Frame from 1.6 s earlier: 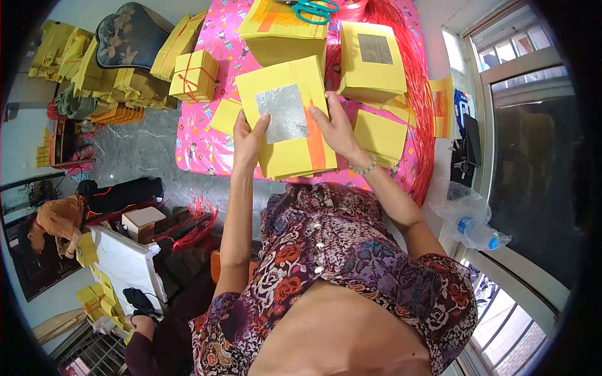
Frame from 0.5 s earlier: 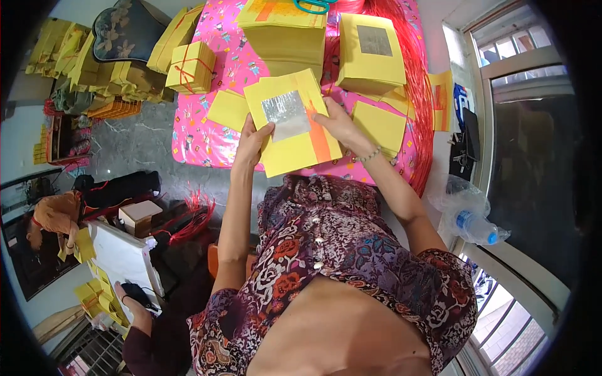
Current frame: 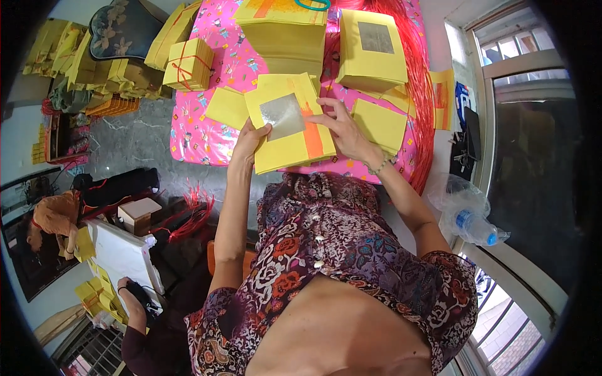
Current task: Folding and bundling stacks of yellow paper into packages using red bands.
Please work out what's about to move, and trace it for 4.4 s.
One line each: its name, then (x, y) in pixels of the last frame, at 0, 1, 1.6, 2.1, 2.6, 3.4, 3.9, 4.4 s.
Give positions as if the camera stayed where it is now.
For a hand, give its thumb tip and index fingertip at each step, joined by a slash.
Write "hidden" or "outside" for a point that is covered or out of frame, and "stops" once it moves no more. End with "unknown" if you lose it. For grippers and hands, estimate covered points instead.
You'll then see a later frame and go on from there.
yellow paper bundle with foil square and orange stripe: (290, 123) (291, 125) (299, 117) (290, 105) (289, 104) (302, 113) stops
left hand: (271, 124)/(267, 111) (253, 131)/(271, 124) (291, 122)/(286, 106) (285, 116)/(277, 99) (284, 115)/(276, 100) (296, 112)/(288, 96) (297, 116)/(290, 98) (292, 118)/(281, 100)
right hand: (325, 131)/(309, 117) (319, 119)/(313, 109) (313, 117)/(318, 93) (297, 112)/(301, 87) (293, 112)/(299, 96) (306, 101)/(309, 82) (307, 108)/(312, 85) (312, 112)/(314, 87)

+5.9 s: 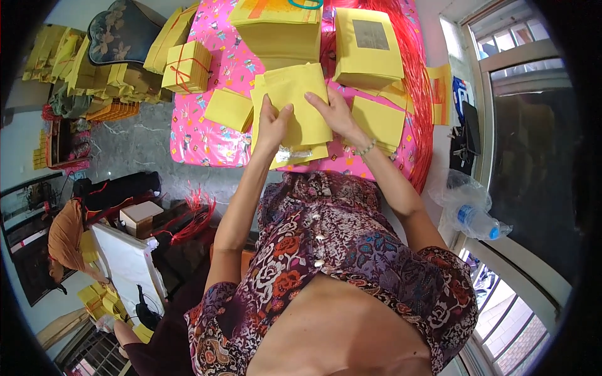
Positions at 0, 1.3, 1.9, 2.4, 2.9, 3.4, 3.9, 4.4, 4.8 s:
yellow paper bundle with foil square and orange stripe: (297, 105) (311, 122) (317, 109) (325, 105) (347, 126) (380, 115) (366, 127) (368, 125) (374, 118)
left hand: (291, 105)/(279, 92) (299, 120)/(292, 101) (304, 108)/(298, 94) (310, 99)/(306, 91) (332, 116)/(330, 99) (361, 109)/(352, 87) (344, 123)/(341, 100) (346, 121)/(337, 94) (347, 115)/(345, 92)
right hand: (307, 94)/(303, 91) (328, 116)/(325, 118) (330, 125)/(329, 134) (339, 129)/(336, 137) (369, 118)/(364, 116) (395, 131)/(392, 132) (376, 143)/(383, 148) (381, 139)/(389, 142) (399, 133)/(409, 132)

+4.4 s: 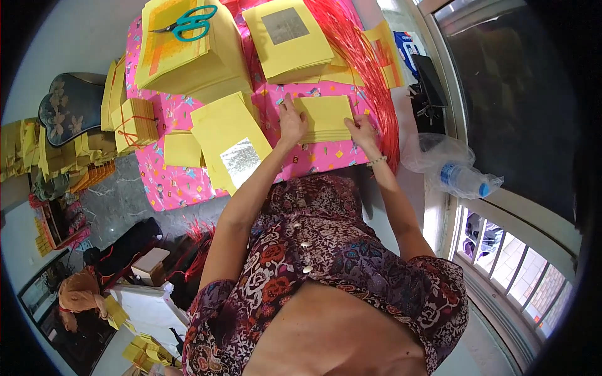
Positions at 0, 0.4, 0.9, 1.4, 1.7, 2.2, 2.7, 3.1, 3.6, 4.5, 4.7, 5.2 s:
sheaf of yellow paper with silver foil square: (231, 141) (231, 141) (239, 139) (235, 130) (238, 132) (244, 139) (245, 136) (238, 144) (240, 142) (233, 133) stops
left hand: (303, 115)/(285, 92) (299, 112)/(289, 90) (258, 178)/(249, 164) (239, 170)/(238, 163) (240, 168)/(240, 164) (238, 159)/(240, 159) (251, 164)/(259, 160) (238, 147)/(245, 143) (242, 140)/(246, 139) (261, 132)/(262, 131) (260, 131)/(261, 130) (256, 133)/(257, 131)
right hand: (344, 120)/(354, 119) (359, 109)/(369, 104) (294, 165)/(283, 151) (273, 153)/(272, 148) (272, 148)/(273, 144) (270, 134)/(276, 121) (260, 144)/(270, 122) (275, 171)/(252, 150) (262, 178)/(257, 139) (275, 123)/(249, 138) (280, 122)/(253, 139) (270, 123)/(244, 138)

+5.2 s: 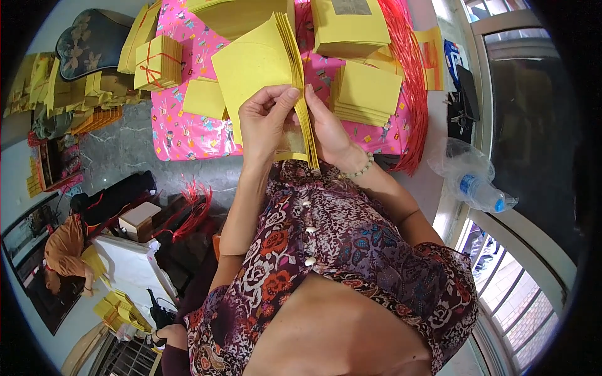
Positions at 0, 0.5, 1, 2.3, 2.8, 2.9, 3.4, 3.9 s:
sheaf of yellow paper with silver foil square: (267, 83) (268, 82) (263, 94) (264, 107) (245, 103) (244, 109) (243, 123) (262, 104)
yellow sheet with silver foil square: (351, 14) (351, 14) (351, 14) (351, 14) outside (378, 1) (307, 80) (272, 109)
right hand: (310, 85)/(278, 95) (310, 86)/(278, 94) (309, 86)/(286, 90) (367, 43)/(387, 35) (398, 37)/(403, 31) (406, 47)/(410, 41) (343, 130)/(351, 124) (308, 151)/(311, 139)

